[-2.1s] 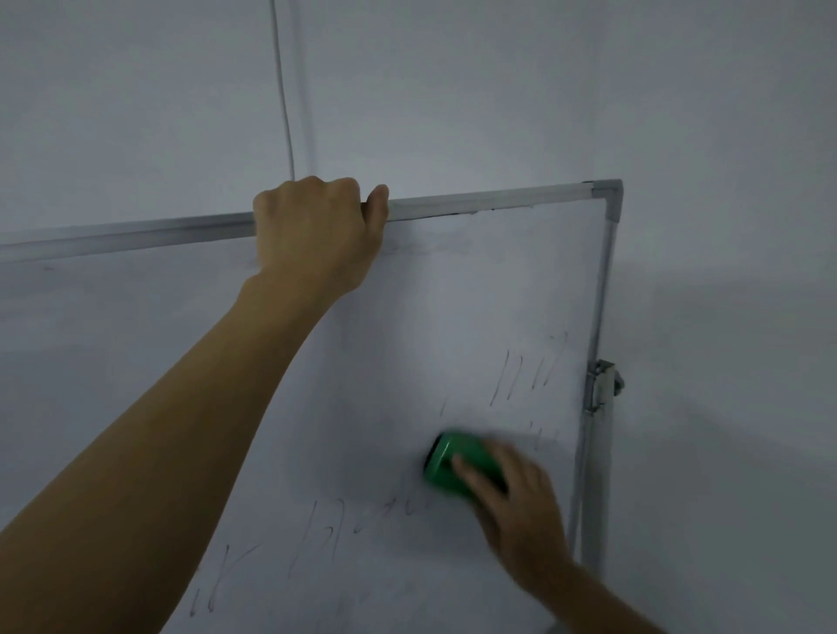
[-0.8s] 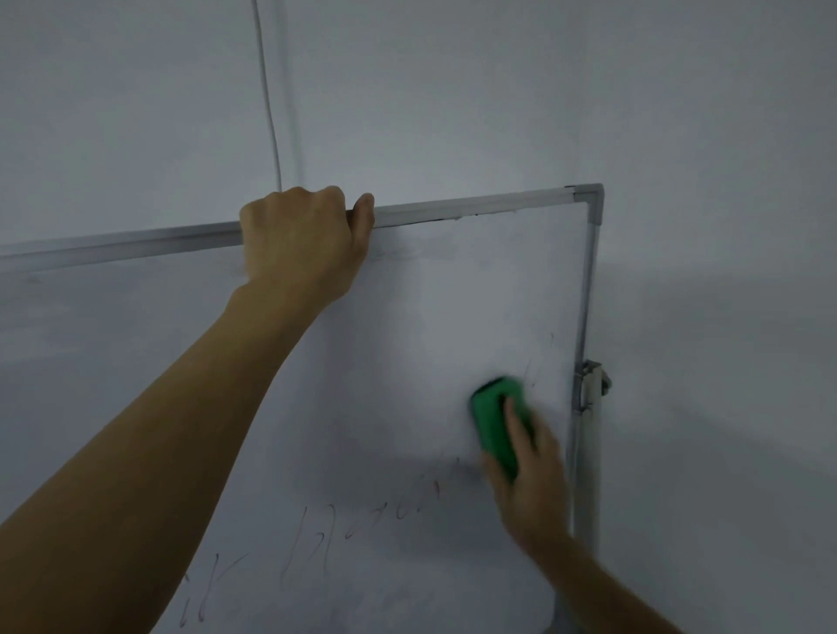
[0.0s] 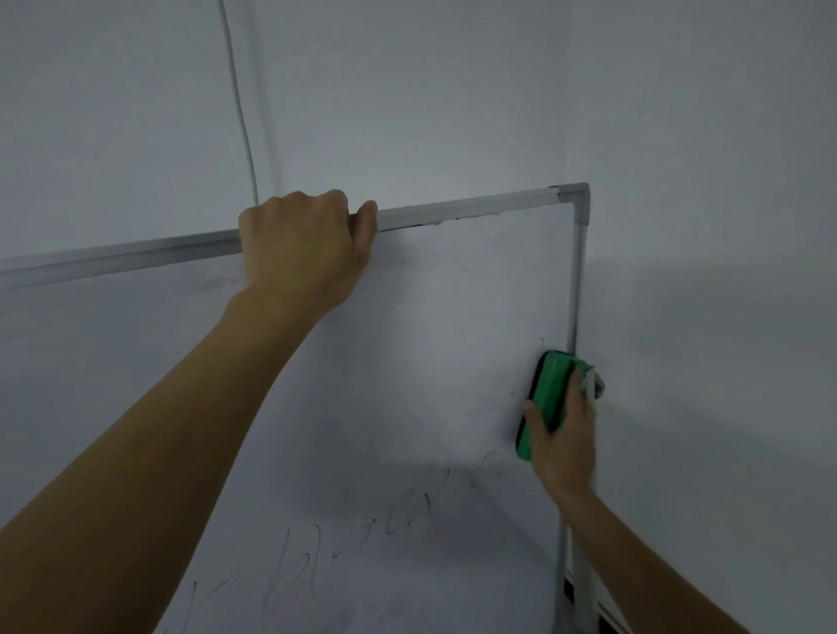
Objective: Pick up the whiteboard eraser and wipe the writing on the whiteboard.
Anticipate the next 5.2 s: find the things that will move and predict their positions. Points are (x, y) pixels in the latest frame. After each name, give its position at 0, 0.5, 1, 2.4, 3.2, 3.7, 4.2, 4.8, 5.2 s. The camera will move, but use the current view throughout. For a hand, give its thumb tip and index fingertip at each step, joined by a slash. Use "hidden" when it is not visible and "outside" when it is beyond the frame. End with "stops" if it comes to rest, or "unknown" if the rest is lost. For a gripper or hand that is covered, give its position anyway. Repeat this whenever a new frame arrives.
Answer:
green whiteboard eraser: (548, 405) (549, 334) (543, 369) (527, 541) (494, 455) (489, 472) (479, 476) (454, 584) (451, 504)
left hand: (369, 196)/(330, 231) (367, 197)/(328, 232) (367, 197)/(327, 234) (349, 407)/(360, 368) (355, 405)/(364, 370) (346, 411)/(355, 374) (289, 440)/(296, 399) (222, 473)/(238, 425) (203, 476)/(221, 429)
right hand: (528, 398)/(578, 369) (524, 336)/(574, 297) (521, 366)/(572, 328) (517, 512)/(546, 506) (481, 452)/(531, 429) (472, 471)/(525, 446) (465, 473)/(515, 449) (444, 557)/(486, 546) (436, 490)/(491, 474)

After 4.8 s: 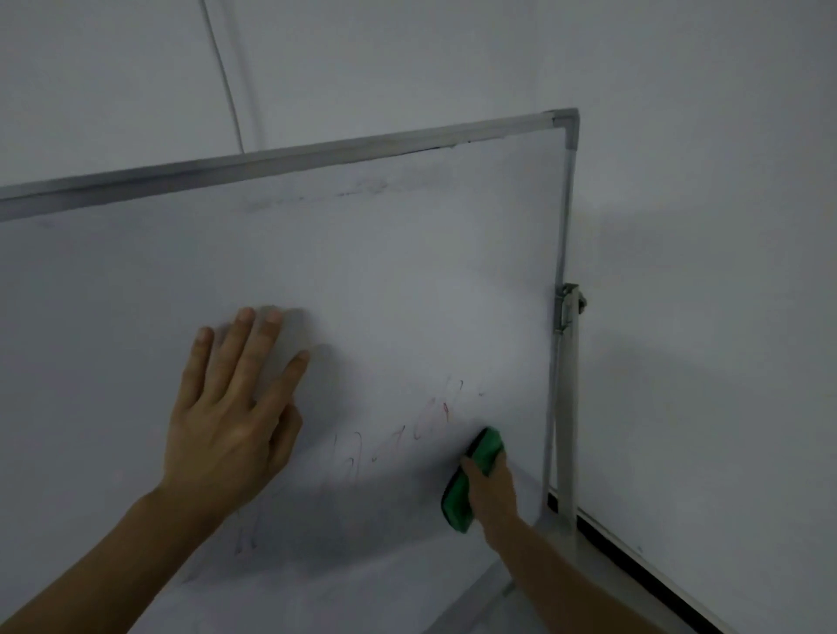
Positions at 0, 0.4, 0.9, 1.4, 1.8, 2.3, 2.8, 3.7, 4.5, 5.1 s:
green whiteboard eraser: (472, 478) (468, 411) (462, 430) (437, 430) (444, 386) (426, 395) (408, 420) (391, 434) (378, 587) (365, 534)
left hand: (284, 387)/(291, 345) (266, 392)/(273, 351) (263, 395)/(273, 352) (230, 400)/(238, 356) (230, 399)/(238, 355) (230, 401)/(239, 356) (225, 401)/(235, 357) (133, 438)/(137, 385) (74, 465)/(78, 401) (27, 489)/(30, 420)
right hand: (463, 457)/(494, 447) (456, 400)/(500, 383) (451, 415)/(492, 401) (422, 427)/(471, 402) (429, 375)/(479, 352) (410, 392)/(462, 364) (393, 419)/(445, 391) (374, 430)/(430, 397) (363, 564)/(412, 532) (348, 532)/(399, 481)

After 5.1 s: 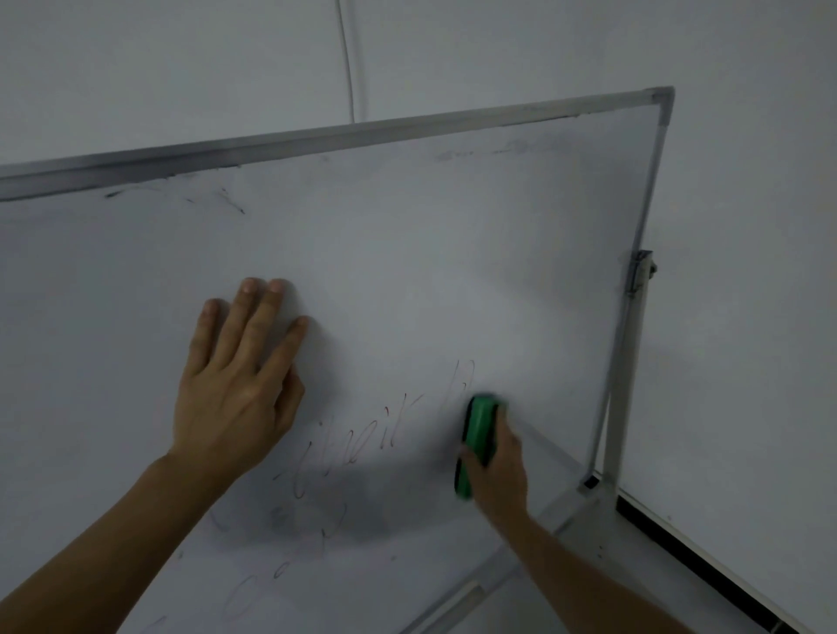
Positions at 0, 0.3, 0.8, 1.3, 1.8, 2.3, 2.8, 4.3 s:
green whiteboard eraser: (477, 446) (453, 452) (472, 433) (447, 446) (418, 419) (427, 399) (415, 429) (384, 474)
left hand: (291, 360)/(289, 312) (289, 359)/(290, 312) (294, 354)/(289, 311) (278, 390)/(254, 340) (179, 427)/(107, 379) (179, 433)/(112, 388) (178, 434)/(110, 391) (174, 442)/(109, 394)
right hand: (463, 444)/(505, 405) (431, 471)/(462, 425) (459, 455)/(472, 410) (455, 464)/(437, 441) (431, 430)/(413, 415) (437, 414)/(425, 396) (429, 442)/(410, 427) (406, 485)/(378, 473)

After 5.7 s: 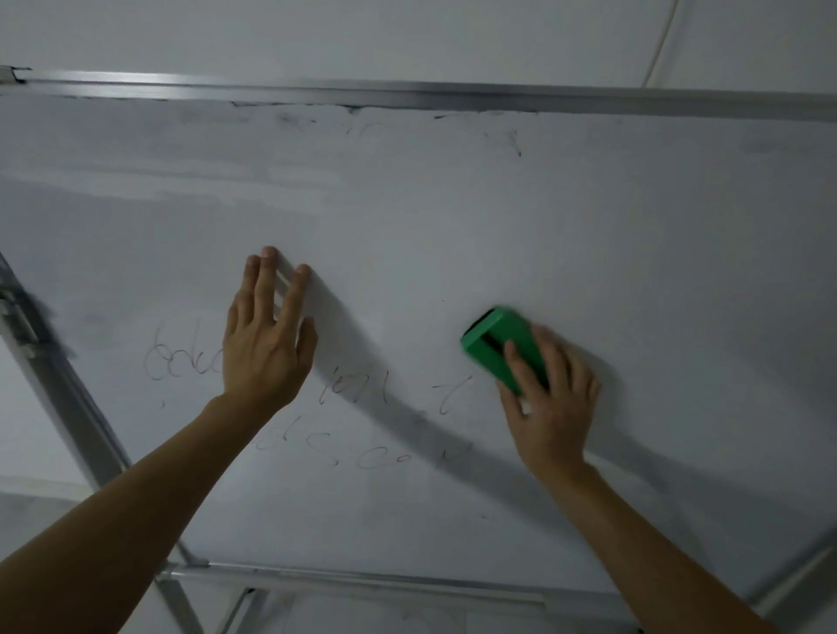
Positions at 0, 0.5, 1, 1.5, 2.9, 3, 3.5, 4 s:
green whiteboard eraser: (507, 350) (485, 347) (474, 315) (428, 302) (381, 347) (389, 286) (456, 288) (422, 346)
left hand: (313, 318)/(293, 264) (313, 317)/(298, 266) (243, 314)/(221, 265) (245, 311)/(229, 265) (247, 294)/(237, 258) (249, 295)/(237, 260) (176, 258)/(123, 228) (174, 218)/(165, 243)
right hand: (508, 370)/(513, 338) (487, 367)/(487, 337) (475, 335)/(480, 302) (429, 322)/(433, 288) (394, 361)/(374, 339) (399, 303)/(392, 276) (435, 303)/(478, 271) (398, 347)/(448, 329)

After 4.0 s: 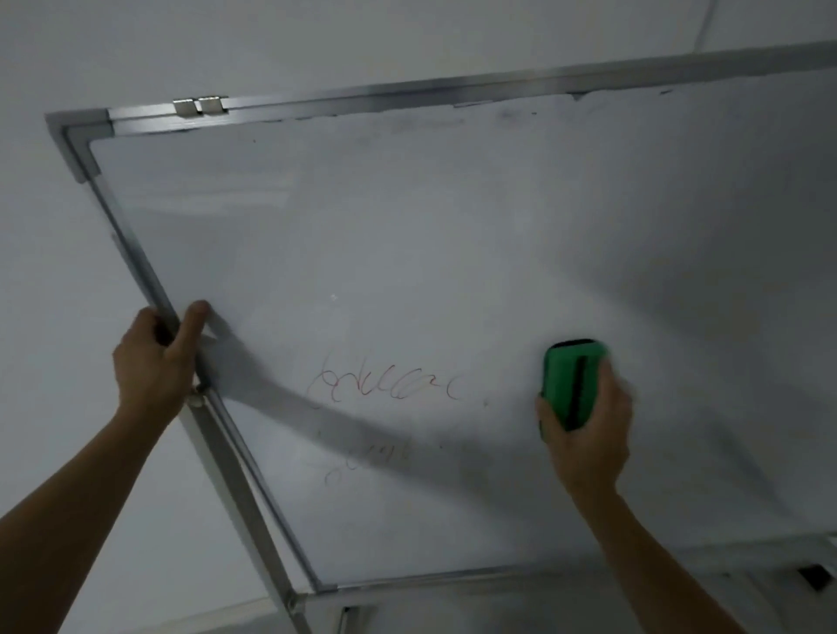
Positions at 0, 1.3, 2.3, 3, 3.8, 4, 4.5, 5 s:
green whiteboard eraser: (573, 388) (395, 454) (400, 444) (446, 367) (393, 413) (401, 361) (385, 359) (358, 370)
left hand: (199, 301)/(182, 338) (174, 315)/(190, 346) (167, 318)/(184, 350) (175, 321)/(190, 352) stops
right hand: (539, 396)/(601, 361) (371, 479)/(408, 422) (395, 465)/(395, 414) (424, 386)/(461, 335) (400, 445)/(377, 392) (390, 386)/(400, 329) (373, 386)/(385, 325) (352, 400)/(352, 342)

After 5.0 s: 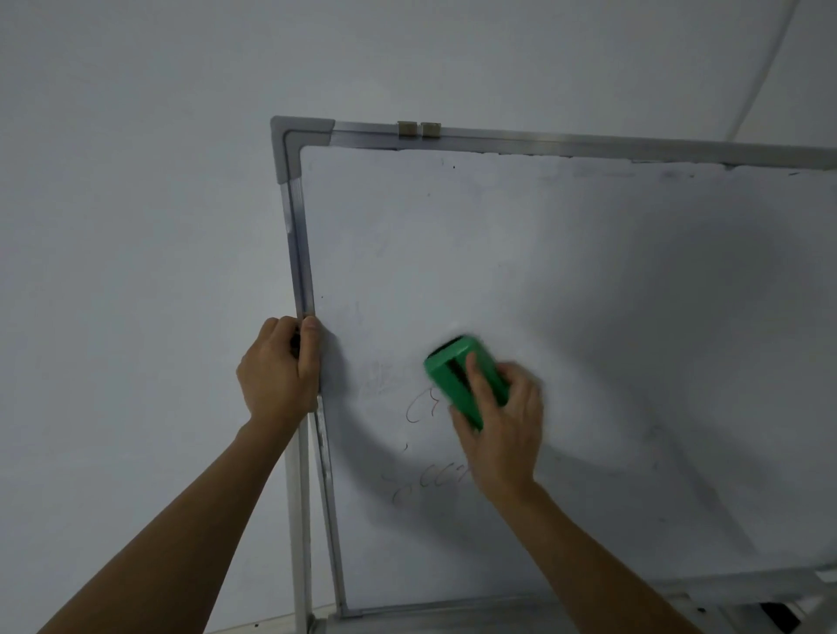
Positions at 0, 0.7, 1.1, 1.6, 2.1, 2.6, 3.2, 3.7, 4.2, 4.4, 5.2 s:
green whiteboard eraser: (467, 380) (429, 476) (438, 512) (428, 481) (351, 537) (369, 521) (396, 560) (412, 574) (443, 556) (455, 497) (450, 563)
left hand: (306, 319)/(310, 344) (303, 330)/(308, 359) (312, 359)/(316, 381) (313, 378)/(309, 404) (303, 377)/(289, 417) (301, 380)/(282, 415) (303, 379)/(294, 411) (302, 381)/(291, 416) (306, 379)/(292, 418) (300, 376)/(295, 408) (433, 406)/(456, 373)
right hand: (452, 409)/(470, 353) (441, 503)/(412, 458) (434, 556)/(434, 482) (396, 480)/(486, 441) (341, 525)/(404, 526) (363, 511)/(420, 513) (402, 542)/(445, 556) (422, 552)/(444, 563) (451, 535)/(487, 554) (458, 482)/(506, 495) (455, 537)/(481, 551)

